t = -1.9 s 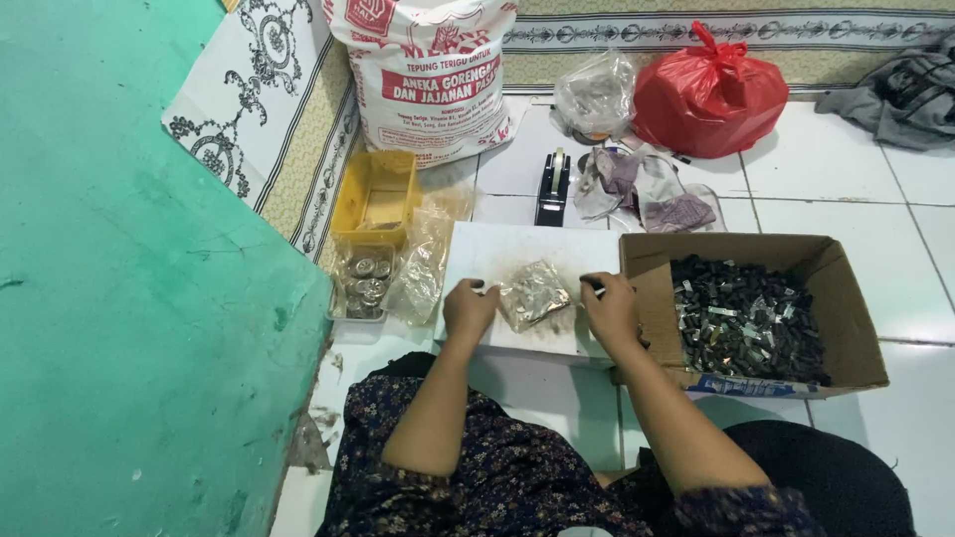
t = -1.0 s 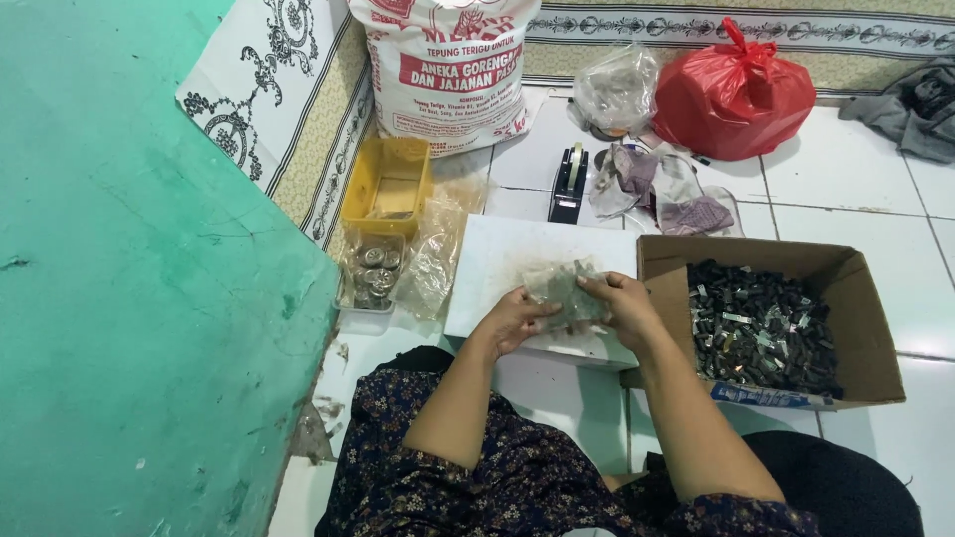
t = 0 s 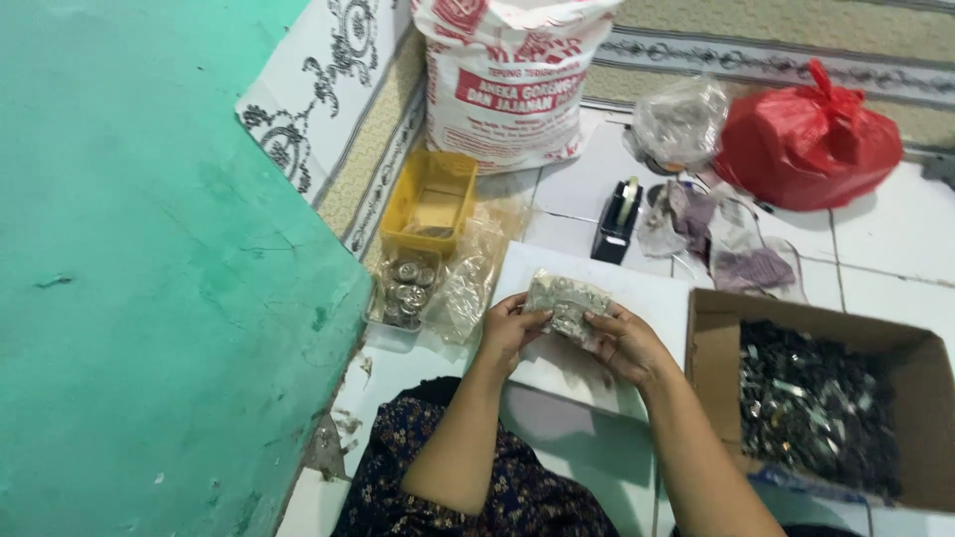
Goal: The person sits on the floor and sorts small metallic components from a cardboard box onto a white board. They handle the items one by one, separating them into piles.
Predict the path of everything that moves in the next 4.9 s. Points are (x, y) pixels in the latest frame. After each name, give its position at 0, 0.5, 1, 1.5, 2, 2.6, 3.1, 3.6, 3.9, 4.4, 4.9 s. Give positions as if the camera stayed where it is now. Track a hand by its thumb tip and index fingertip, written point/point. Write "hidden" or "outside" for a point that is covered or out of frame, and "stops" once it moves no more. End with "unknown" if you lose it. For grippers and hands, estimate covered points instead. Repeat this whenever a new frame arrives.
small clear bag of metal pieces: (567, 309) (452, 217) (423, 216) (420, 214) stops
pinch of small silver metal plates: hidden hidden hidden hidden hidden hidden hidden hidden (762, 386) (773, 382) (713, 356)
left hand: (553, 314)/(539, 296) (437, 223)/(421, 218) (406, 224)/(401, 210) (419, 234)/(420, 243) (474, 233)/(477, 225) (746, 386)/(756, 372) (739, 389)/(749, 372) (744, 386)/(749, 380) (758, 383)/(748, 373) (773, 382)/(761, 372) (712, 363)/(699, 350)
right hand: (579, 315)/(576, 297) (472, 220)/(478, 217) (438, 226)/(440, 212) (431, 232)/(441, 236) (483, 228)/(475, 212) (796, 385)/(800, 365) (794, 409)/(786, 398) (762, 405)/(765, 399) (778, 389)/(783, 384) (776, 383)/(786, 370) (710, 364)/(719, 345)

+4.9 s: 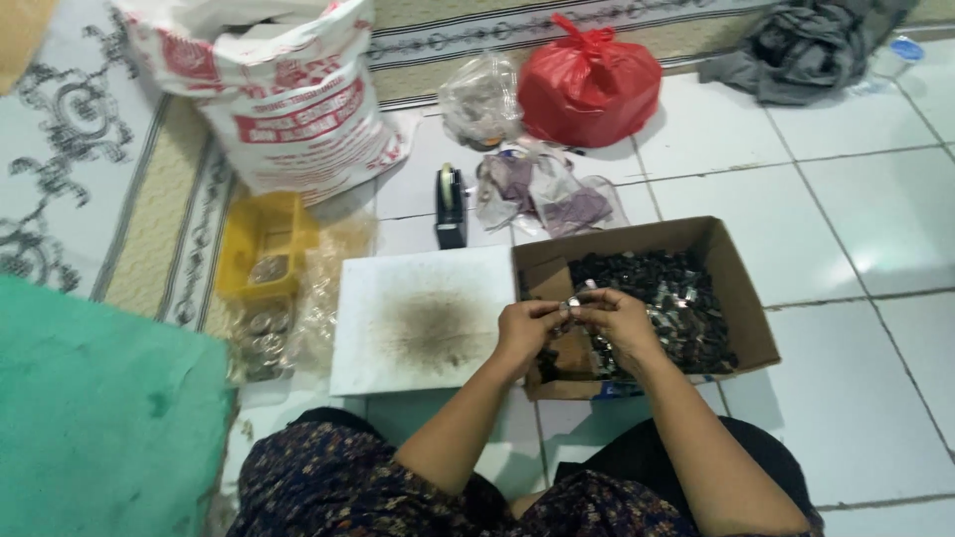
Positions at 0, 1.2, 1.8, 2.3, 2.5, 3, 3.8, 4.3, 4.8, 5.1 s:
pinch of small silver metal plates: (571, 306) (415, 327) stops
pinch of small silver metal plates: hidden hidden hidden hidden hidden hidden (633, 285) (630, 288) (623, 287) (523, 324)
left hand: (569, 312)/(560, 303) (485, 312)/(490, 298) (613, 325)/(614, 321) (615, 327)/(612, 315) (611, 327)/(610, 314) (611, 317)/(618, 314) (628, 299)/(619, 290) (626, 300)/(618, 289) (618, 295)/(610, 287) (535, 325)/(528, 309)
right hand: (570, 313)/(578, 292) (620, 286)/(630, 268) (654, 317)/(655, 310) (647, 318)/(649, 320) (639, 320)/(638, 317) (636, 313)/(637, 307) (633, 300)/(633, 294) (633, 301)/(641, 292) (625, 291)/(633, 279) (537, 318)/(543, 305)

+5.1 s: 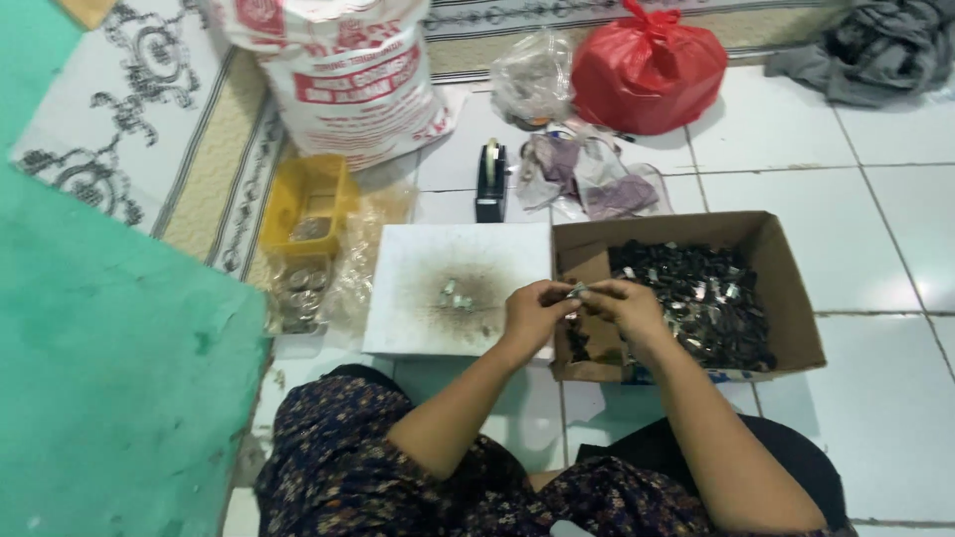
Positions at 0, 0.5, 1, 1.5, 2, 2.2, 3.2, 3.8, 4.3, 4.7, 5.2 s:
pinch of small silver metal plates: (577, 291) (437, 306) (452, 312) (452, 312) (452, 312) (452, 312) (452, 312) (452, 312) hidden hidden hidden
pinch of small silver metal plates: hidden hidden hidden hidden hidden hidden (676, 305) (625, 294) (460, 311) (461, 315) hidden
left hand: (577, 303)/(570, 287) (458, 308)/(449, 294) (467, 303)/(463, 290) (511, 316)/(511, 306) (527, 336)/(530, 324) (526, 340)/(530, 328) (673, 306)/(666, 293) (622, 291)/(615, 284) (456, 309)/(452, 304) (440, 301)/(437, 284) (610, 317)/(617, 305)
right hand: (580, 296)/(586, 285) (472, 303)/(475, 287) (616, 287)/(621, 273) (672, 321)/(677, 321) (663, 324)/(659, 308) (661, 328)/(657, 314) (677, 310)/(674, 306) (625, 308)/(629, 296) (463, 320)/(467, 306) (485, 310)/(480, 293) (681, 315)/(680, 304)

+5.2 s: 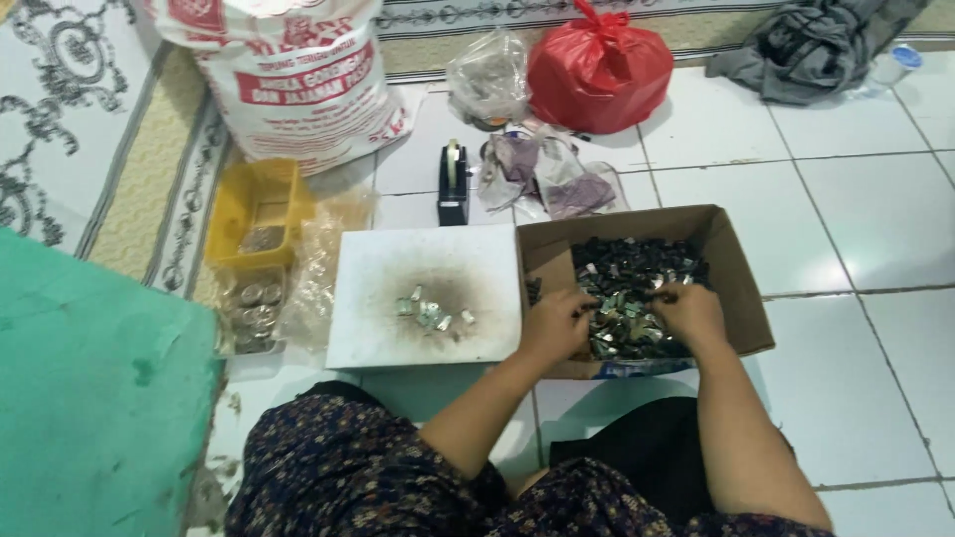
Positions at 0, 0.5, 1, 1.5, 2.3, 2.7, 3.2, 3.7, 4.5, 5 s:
pinch of small silver metal plates: hidden hidden hidden hidden (632, 303) (627, 302) (630, 294) (582, 296) (438, 320) hidden
left hand: (589, 313)/(596, 301) (611, 329)/(610, 319) (609, 327)/(607, 324) (616, 311)/(620, 305) (628, 307)/(624, 299) (625, 303)/(619, 288) (615, 302)/(614, 289) (584, 305)/(573, 285) (432, 311)/(419, 291) (575, 313)/(579, 296)
right hand: (655, 307)/(653, 297) (633, 317)/(636, 309) (633, 328)/(635, 322) (638, 311)/(638, 305) (640, 306)/(641, 292) (635, 307)/(638, 288) (647, 298)/(649, 280) (582, 300)/(587, 287) (461, 315)/(459, 301) (629, 290)/(633, 277)

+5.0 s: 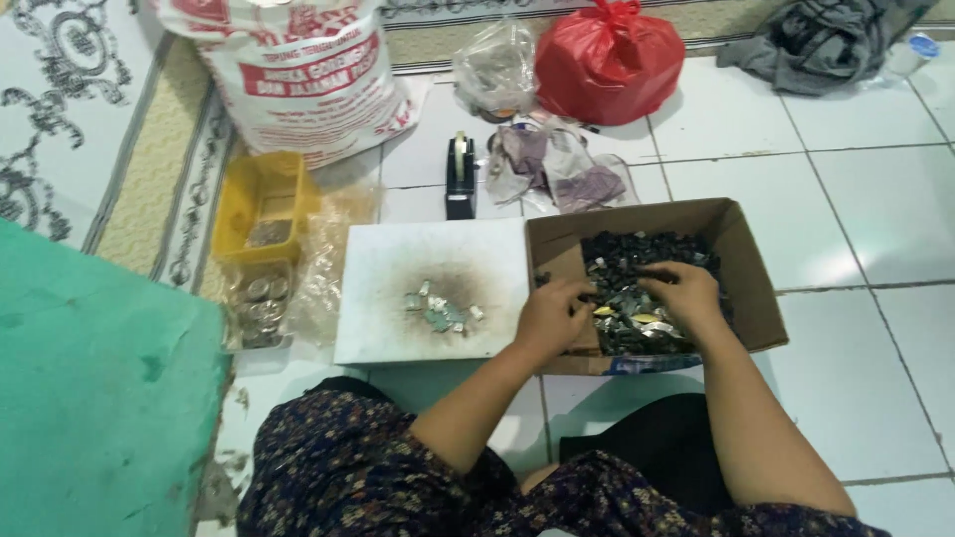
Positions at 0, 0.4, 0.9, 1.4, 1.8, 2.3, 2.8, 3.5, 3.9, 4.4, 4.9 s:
pinch of small silver metal plates: hidden hidden hidden hidden hidden (632, 295) (612, 285) (624, 277) (570, 298) (437, 306) (437, 310)
left hand: (587, 306)/(591, 289) (613, 310)/(614, 306) (610, 308)/(611, 303) (609, 313)/(611, 306) (631, 294)/(629, 282) (631, 293)/(632, 284) (611, 276)/(604, 268) (618, 282)/(602, 262) (563, 302)/(564, 270) (444, 319)/(435, 293) (417, 300)/(413, 273)
right hand: (642, 283)/(646, 269) (639, 306)/(638, 298) (643, 307)/(641, 307) (634, 316)/(633, 308) (635, 307)/(635, 292) (632, 304)/(631, 296) (620, 302)/(627, 295) (634, 273)/(635, 268) (575, 302)/(575, 290) (449, 310)/(454, 305) (471, 299)/(471, 285)

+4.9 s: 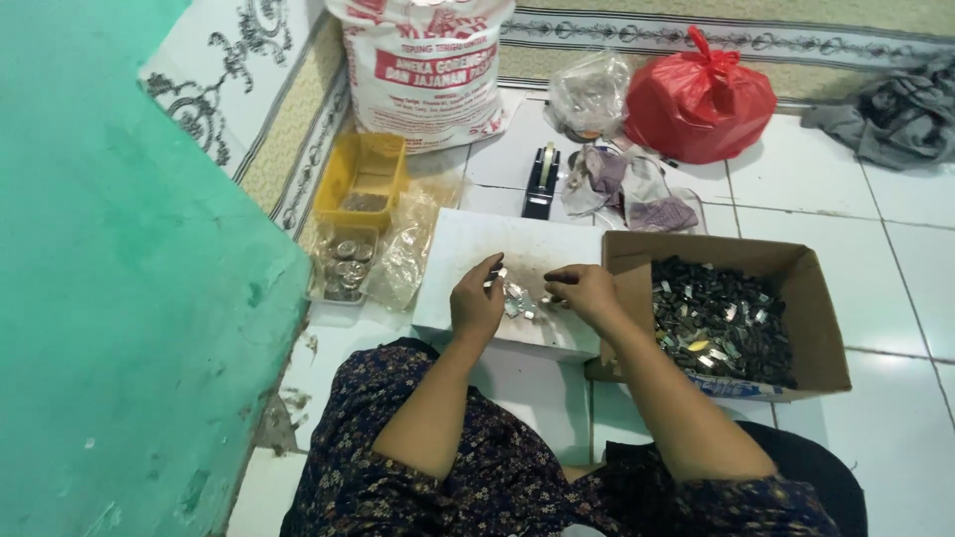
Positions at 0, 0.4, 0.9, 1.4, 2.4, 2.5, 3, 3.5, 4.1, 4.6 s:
pinch of small silver metal plates: hidden hidden hidden hidden (690, 335) (686, 332) (682, 325) (685, 315) (529, 300) (502, 286)
left hand: (498, 281)/(500, 255) (558, 288)/(570, 274) (682, 358)/(687, 347) (689, 360)/(684, 338) (694, 331)/(688, 326) (691, 330)/(686, 323) (681, 322)/(680, 308) (683, 314)/(680, 299) (531, 300)/(526, 288) (479, 268)/(473, 251)
right hand: (547, 290)/(548, 278) (731, 321)/(736, 312) (719, 352)/(724, 347) (717, 351)/(719, 348) (709, 349)/(714, 334) (716, 352)/(712, 333) (709, 338)/(702, 329) (709, 310)/(708, 309) (533, 302)/(539, 296) (514, 285)/(522, 277)

